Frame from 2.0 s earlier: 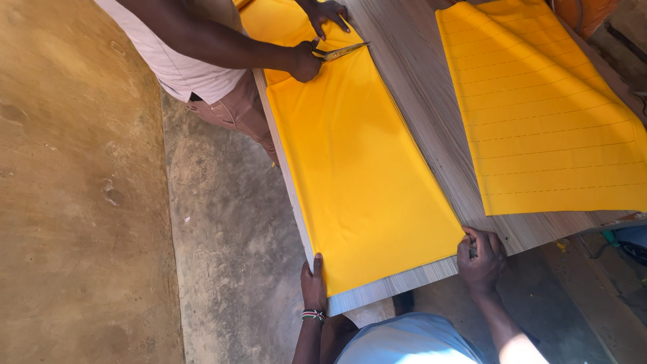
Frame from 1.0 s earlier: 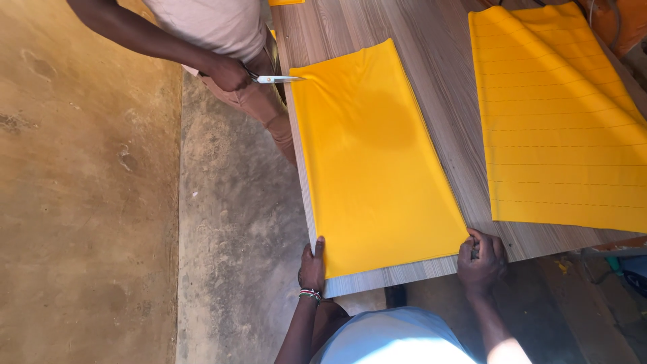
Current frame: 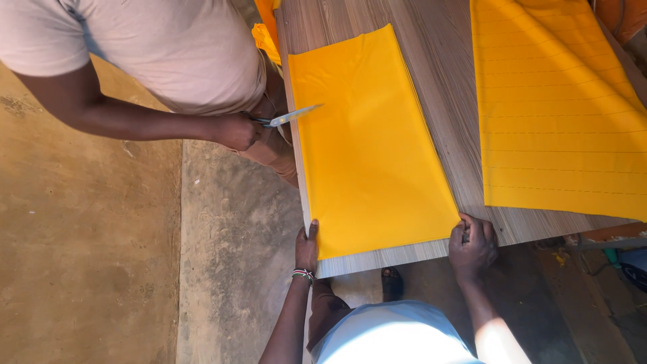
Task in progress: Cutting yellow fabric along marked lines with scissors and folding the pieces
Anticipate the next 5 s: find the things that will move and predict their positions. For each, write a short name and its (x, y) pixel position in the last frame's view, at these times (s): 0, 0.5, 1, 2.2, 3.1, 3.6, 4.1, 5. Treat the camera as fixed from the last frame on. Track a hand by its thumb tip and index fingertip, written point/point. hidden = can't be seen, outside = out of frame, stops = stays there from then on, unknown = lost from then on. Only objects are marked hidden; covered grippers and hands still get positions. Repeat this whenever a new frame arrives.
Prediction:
yellow fabric piece with dashed lines: (554, 109) (554, 109) (554, 109) (554, 109) (508, 94) (476, 82) (384, 125) (369, 150)
left hand: (314, 219)/(318, 225) (315, 218)/(318, 224) (315, 218)/(319, 226) (315, 219)/(307, 223) (497, 170)/(487, 175) (499, 165)/(482, 169) (348, 208)/(342, 209) (325, 236)/(322, 239)
right hand: (463, 222)/(460, 215) (463, 223)/(460, 215) (463, 222)/(460, 214) (488, 209)/(486, 208) (620, 148)/outside (619, 151)/(626, 151) (486, 204)/(483, 205) (456, 214)/(462, 213)

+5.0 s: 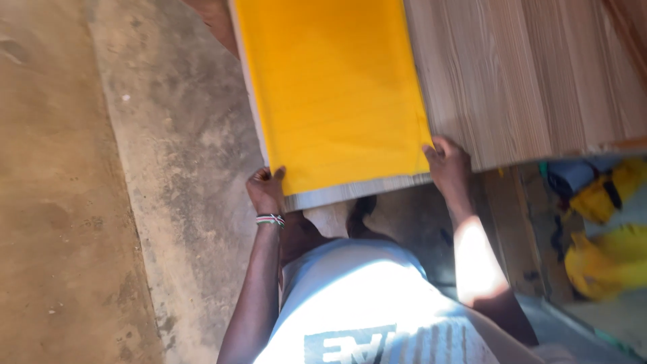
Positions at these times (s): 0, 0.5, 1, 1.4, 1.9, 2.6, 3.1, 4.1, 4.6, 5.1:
yellow fabric piece with dashed lines: (332, 71) (337, 76) (335, 71) (335, 71) (334, 69) (336, 72) (331, 66) (338, 55) stops
left hand: (283, 170)/(281, 173) (282, 166)/(280, 168) (283, 167)/(280, 167) (286, 167)/(282, 168) (285, 169)/(282, 170) (284, 172)/(282, 175) (283, 172)/(282, 176) (313, 130)/(298, 104) (264, 130)/(252, 109) (269, 156)/(264, 147)
right hand: (424, 147)/(429, 144) (418, 150)/(424, 147) (430, 148)/(433, 147) (434, 146)/(437, 146) (423, 139)/(434, 143) (427, 117)/(430, 121) (388, 90)/(393, 61) (381, 53)/(395, 23) (427, 126)/(440, 109) (459, 144)/(471, 130)

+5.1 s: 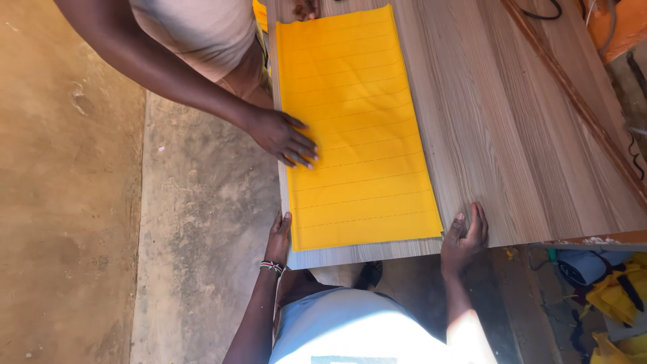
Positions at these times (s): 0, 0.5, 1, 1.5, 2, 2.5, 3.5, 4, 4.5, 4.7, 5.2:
left hand: (288, 209)/(283, 201) (271, 215)/(286, 209) (286, 219)/(295, 217) (277, 213)/(283, 212) (276, 226)/(290, 221) (280, 225)/(282, 221) outside outside/(279, 359) (273, 350)/(276, 345) (261, 346)/(261, 340) (258, 333)/(258, 325)
right hand: (461, 215)/(473, 203) (461, 218)/(468, 207) (463, 231)/(467, 219) outside/(439, 362) outside outside outside outside outside outside outside

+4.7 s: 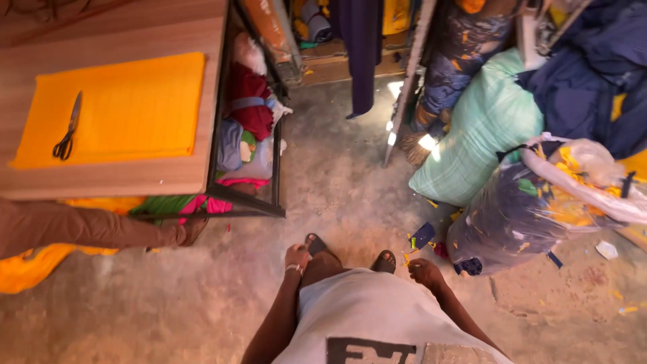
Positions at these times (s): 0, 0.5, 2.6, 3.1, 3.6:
right hand: (409, 268)/(408, 263) (426, 262)/(429, 259) (392, 247)/(390, 246) (364, 210)/(365, 206) (366, 160)/(361, 159)

